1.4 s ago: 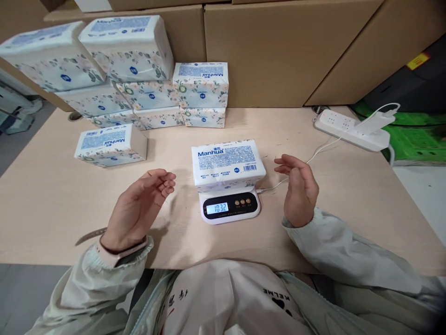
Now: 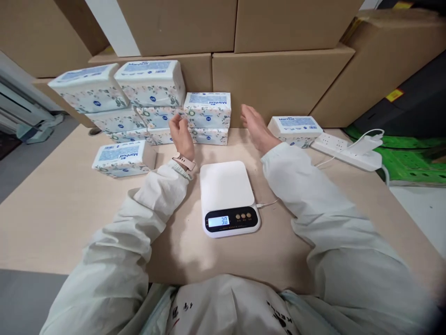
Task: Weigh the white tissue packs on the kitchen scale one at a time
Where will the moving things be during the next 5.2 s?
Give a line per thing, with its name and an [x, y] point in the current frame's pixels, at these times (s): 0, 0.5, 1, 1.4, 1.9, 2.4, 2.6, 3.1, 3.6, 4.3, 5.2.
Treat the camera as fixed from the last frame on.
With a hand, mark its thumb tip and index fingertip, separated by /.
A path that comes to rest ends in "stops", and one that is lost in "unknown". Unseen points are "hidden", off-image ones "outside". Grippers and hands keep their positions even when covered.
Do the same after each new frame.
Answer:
white floral tissue pack: [208, 109] [229, 141] [227, 174] [227, 174] [227, 174] [227, 174] [227, 174] [227, 174] [227, 174] [227, 174] [302, 102]
right hand: [242, 104]/[238, 104] [266, 150]/[251, 133] [279, 185]/[272, 167] [286, 183]/[274, 170] [285, 184]/[273, 171] [284, 184]/[270, 171] [284, 185]/[270, 172] [283, 185]/[268, 172] [283, 185]/[268, 172] [281, 186]/[267, 173] [317, 106]/[325, 85]

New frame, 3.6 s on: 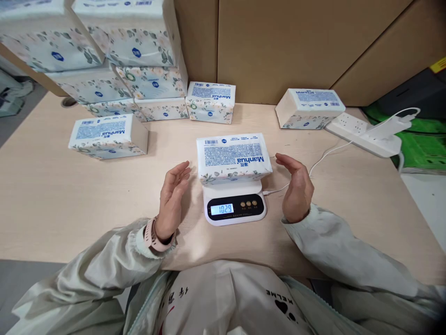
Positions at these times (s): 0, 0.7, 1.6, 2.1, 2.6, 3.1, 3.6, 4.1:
white floral tissue pack: [233, 158] [233, 158] [337, 64] [332, 84] stops
white floral tissue pack: [210, 102] [210, 102] [210, 102] [210, 102] [210, 102] [230, 110] [230, 161] [229, 160]
right hand: [298, 172]/[279, 156] [296, 173]/[279, 157] [357, 71]/[370, 40] [401, 50]/[415, 34] [261, 94]/[250, 102] [269, 89]/[250, 102] [266, 167]/[261, 142] [303, 169]/[291, 153]

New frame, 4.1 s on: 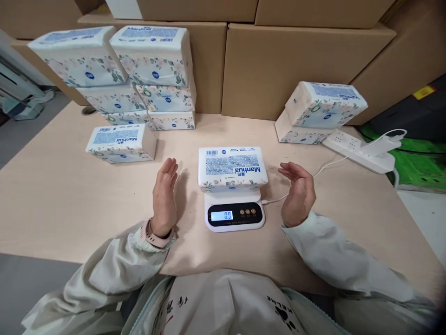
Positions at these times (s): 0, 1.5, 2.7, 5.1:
white floral tissue pack: [121, 143] [121, 143] [121, 143] [144, 140]
left hand: [167, 172]/[173, 158] [161, 168]/[172, 168] [165, 176]/[177, 178] [95, 129]/[127, 134]
right hand: [299, 180]/[288, 165] [297, 181]/[283, 163] [292, 180]/[270, 174] unknown

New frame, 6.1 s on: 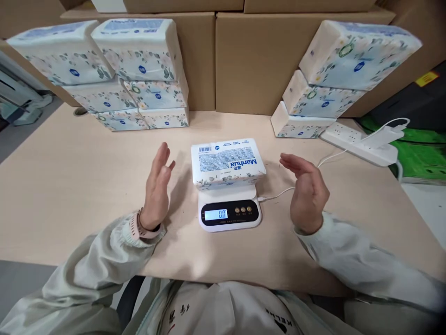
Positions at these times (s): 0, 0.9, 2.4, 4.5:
white floral tissue pack: [138, 49] [138, 49] [138, 49] [168, 70]
left hand: [167, 168]/[167, 144] [156, 165]/[169, 159] [161, 166]/[171, 162] [83, 84]/[140, 72]
right hand: [299, 176]/[287, 156] [290, 184]/[274, 168] [288, 187]/[273, 170] unknown

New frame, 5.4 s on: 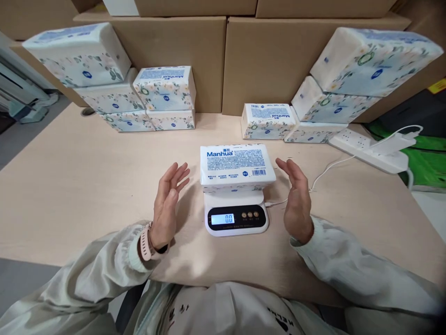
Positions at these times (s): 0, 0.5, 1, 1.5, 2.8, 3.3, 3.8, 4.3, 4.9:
white floral tissue pack: [236, 167] [236, 167] [236, 167] [236, 167] [275, 82] [279, 98] stops
white floral tissue pack: [165, 87] [165, 87] [165, 87] [165, 87] [165, 87] [165, 87] [165, 87] [201, 109] [236, 163]
left hand: [174, 187]/[177, 164] [176, 184]/[179, 164] [176, 184]/[180, 165] [176, 185]/[180, 165] [256, 101]/[255, 74] [248, 107]/[241, 93] unknown
right hand: [291, 190]/[291, 162] [289, 192]/[288, 162] [289, 192]/[287, 161] [291, 191]/[287, 162] [285, 94]/[300, 66] [290, 97]/[285, 82] [201, 74]/[196, 84] [245, 102]/[230, 89] [302, 196]/[303, 162]

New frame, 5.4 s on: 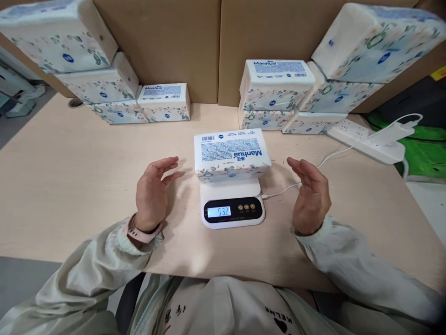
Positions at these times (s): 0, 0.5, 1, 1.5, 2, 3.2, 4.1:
white floral tissue pack: [231, 154] [231, 154] [231, 154] [231, 154] [231, 154] [278, 41] [297, 42]
left hand: [154, 167]/[173, 161] [154, 166]/[172, 168] [153, 168]/[172, 169] [153, 167]/[173, 169] [151, 167]/[172, 169] [255, 61]/[255, 37] [143, 115]/[133, 106]
right hand: [309, 193]/[300, 161] [314, 193]/[305, 162] [311, 193]/[308, 161] [306, 192]/[301, 161] [302, 192]/[302, 162] [297, 49]/outside [206, 107]/[200, 104]

